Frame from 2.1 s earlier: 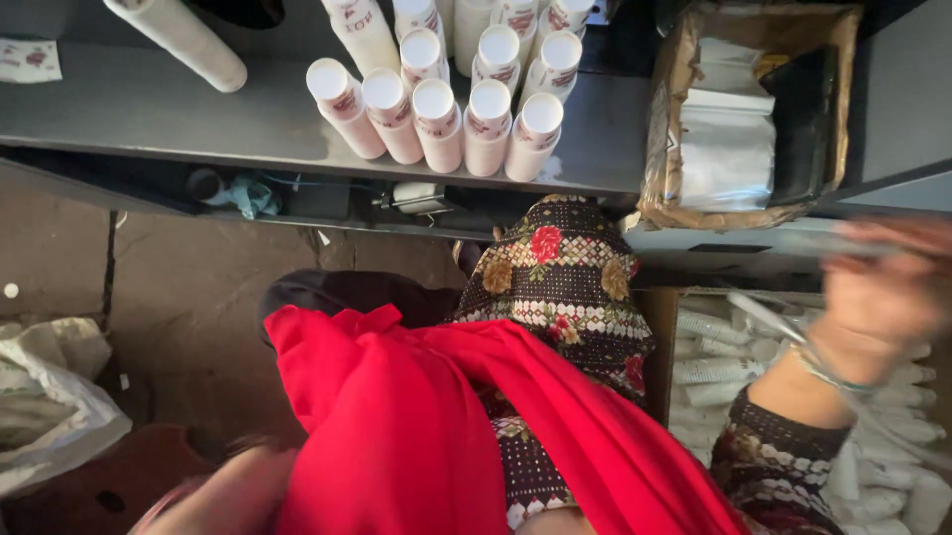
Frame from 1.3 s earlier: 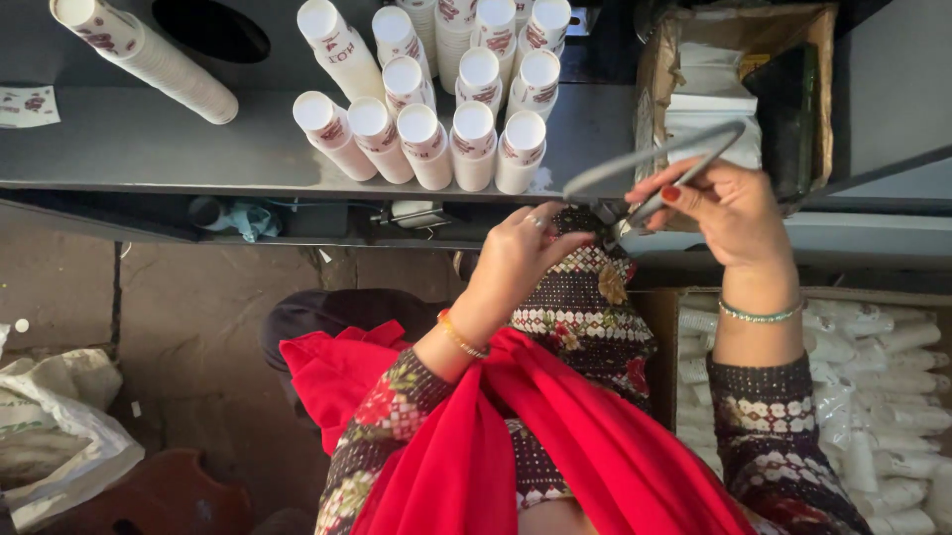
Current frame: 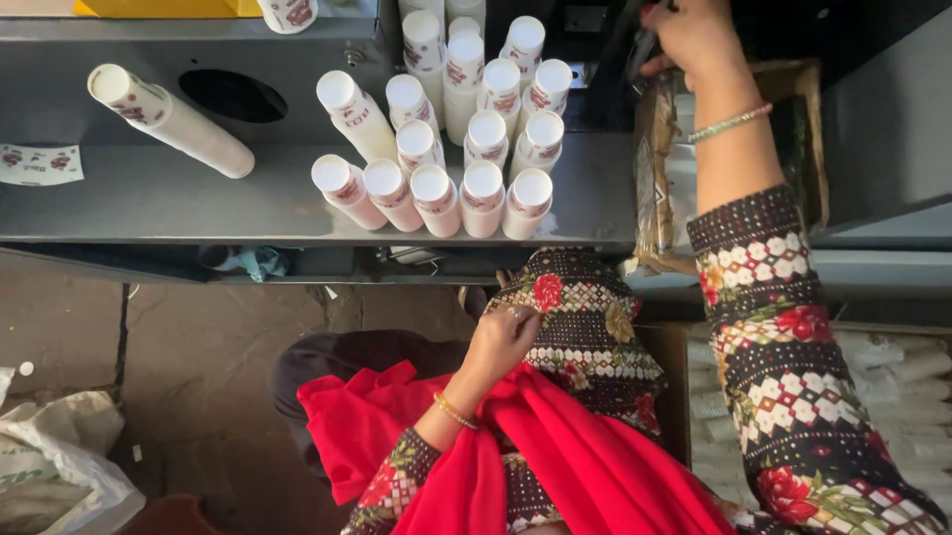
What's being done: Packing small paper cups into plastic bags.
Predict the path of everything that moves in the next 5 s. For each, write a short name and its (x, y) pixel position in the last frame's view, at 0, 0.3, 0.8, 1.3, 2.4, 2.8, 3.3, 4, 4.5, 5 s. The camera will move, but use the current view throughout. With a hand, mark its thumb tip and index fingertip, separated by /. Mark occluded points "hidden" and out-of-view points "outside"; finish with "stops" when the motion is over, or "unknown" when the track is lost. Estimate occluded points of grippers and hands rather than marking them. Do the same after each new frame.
clear plastic bag: hidden hidden hidden hidden (706, 199) (724, 151) (586, 316) (564, 349) (611, 337) (642, 330)
left hand: (536, 321)/(536, 317) (530, 327)/(531, 321) (512, 336)/(510, 331) (504, 342)/(502, 341) (527, 330)/(526, 324) (537, 325)/(536, 322) (569, 303)/(575, 290) (537, 313)/(539, 319) (527, 308)/(537, 297) (566, 313)/(568, 309)
right hand: (646, 11)/(648, 6) (643, 16)/outside (620, 135)/(623, 133) (654, 29)/(656, 22) (696, 144)/(698, 148) (748, 130)/(745, 126) (623, 312)/(622, 308) (611, 340)/(601, 343) (585, 305)/(576, 312) (572, 268)/(573, 268)

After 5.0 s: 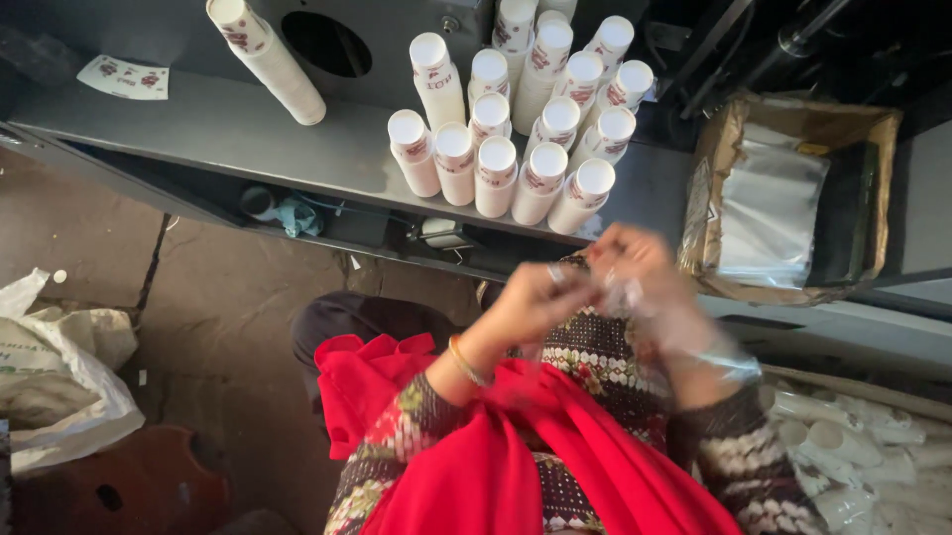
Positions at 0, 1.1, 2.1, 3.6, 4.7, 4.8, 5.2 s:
stack of white paper cups: (583, 196) (578, 242) (596, 361) (554, 352) (552, 332) stops
clear plastic bag: (662, 320) (641, 226) (597, 355) (554, 352) (552, 332) stops
left hand: (592, 288)/(594, 286) (553, 231)/(553, 227) (575, 261)/(580, 260) (569, 287)/(566, 291) (554, 265)/(549, 272) (553, 262)/(548, 271) (548, 256)/(548, 263)
right hand: (604, 251)/(604, 252) (603, 224)/(595, 212) (587, 304)/(593, 295) (597, 304)/(598, 281) (580, 312)/(585, 257) (580, 311)/(586, 257) (577, 318)/(582, 264)

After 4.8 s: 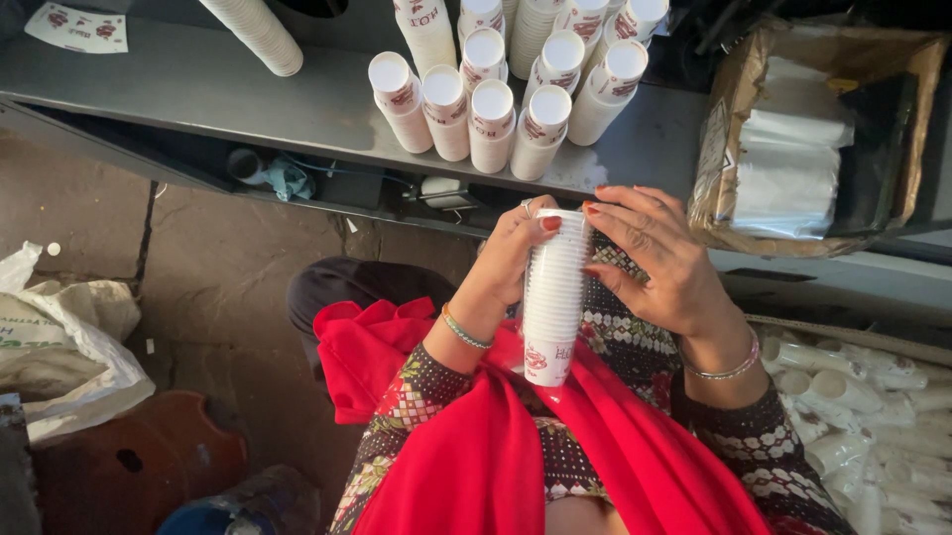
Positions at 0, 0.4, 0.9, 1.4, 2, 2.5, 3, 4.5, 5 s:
stack of white paper cups: (555, 296) (553, 290) (550, 285) (545, 278) (544, 272) (665, 273) hidden hidden hidden
stack of white paper cups: (607, 92) (607, 92) (607, 92) (607, 92) (607, 92) (607, 92) (603, 103) (583, 157) (583, 157)
clear plastic bag: (555, 296) (553, 290) (550, 285) (545, 278) (544, 272) (665, 273) hidden hidden hidden
clear plastic bag: hidden hidden hidden hidden hidden hidden hidden (662, 341) (681, 336)
left hand: (555, 222)/(550, 232) (549, 215)/(550, 224) (544, 209)/(546, 217) (536, 203)/(547, 203) (531, 197)/(533, 200) (584, 251)/(582, 230) (576, 247)/(572, 248) (563, 261)/(571, 252) (562, 259)/(572, 276)
right hand: (585, 273)/(591, 215) (582, 281)/(586, 223) (577, 293)/(582, 235) (571, 295)/(576, 244) (571, 311)/(575, 248) (707, 315)/(653, 284) (619, 91)/(647, 76) (651, 273)/(608, 283) (586, 285)/(600, 266)

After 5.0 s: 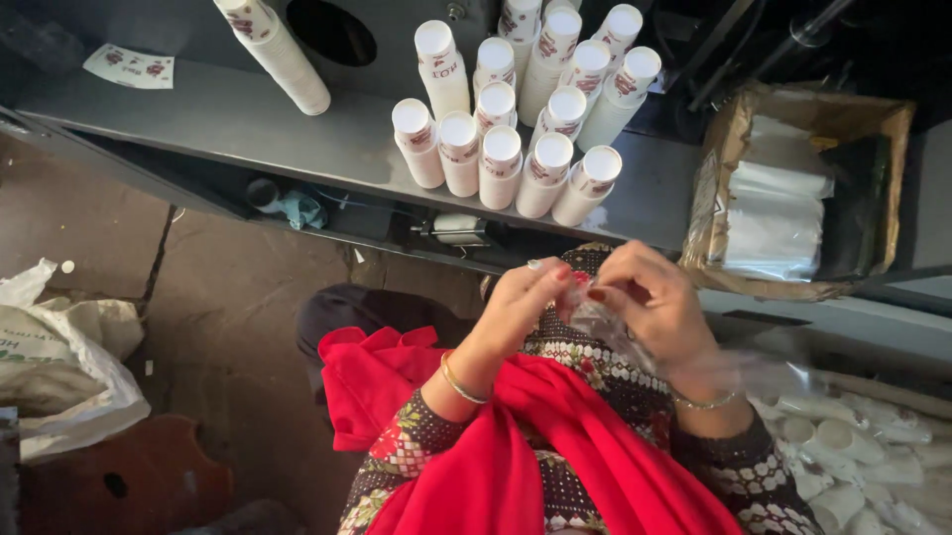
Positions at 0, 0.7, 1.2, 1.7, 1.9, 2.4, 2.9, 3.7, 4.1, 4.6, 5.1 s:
stack of white paper cups: (588, 186) (594, 179) (580, 334) (581, 352) (768, 393) hidden hidden hidden hidden hidden hidden
stack of white paper cups: (620, 97) (620, 97) (620, 97) (620, 97) (620, 97) (620, 97) (620, 97) (620, 97) (620, 97) (620, 97) (597, 177)
clear plastic bag: (677, 354) (635, 193) (578, 332) (578, 353) (765, 394) hidden hidden hidden hidden hidden hidden
clear plastic bag: hidden hidden hidden hidden hidden (756, 240) (683, 264) (676, 315) (604, 312) (608, 285) (590, 317)
left hand: (566, 279)/(574, 295) (551, 205)/(556, 200) (548, 230)/(550, 221) (608, 334)/(605, 311) (584, 291)/(586, 289) (580, 281)/(581, 283) (622, 253)/(616, 232) (610, 318)/(623, 297) (600, 285)/(604, 279) (567, 270)/(563, 274) (571, 300)/(565, 296)
right hand: (587, 302)/(601, 285) (614, 160)/(616, 146) (562, 263)/(565, 254) (608, 360)/(631, 335) (726, 353)/(746, 352) (761, 162)/(769, 167) (706, 285)/(687, 280) (739, 298)/(726, 299) (640, 284)/(629, 279) (612, 197)/(624, 193) (596, 182)/(631, 146)

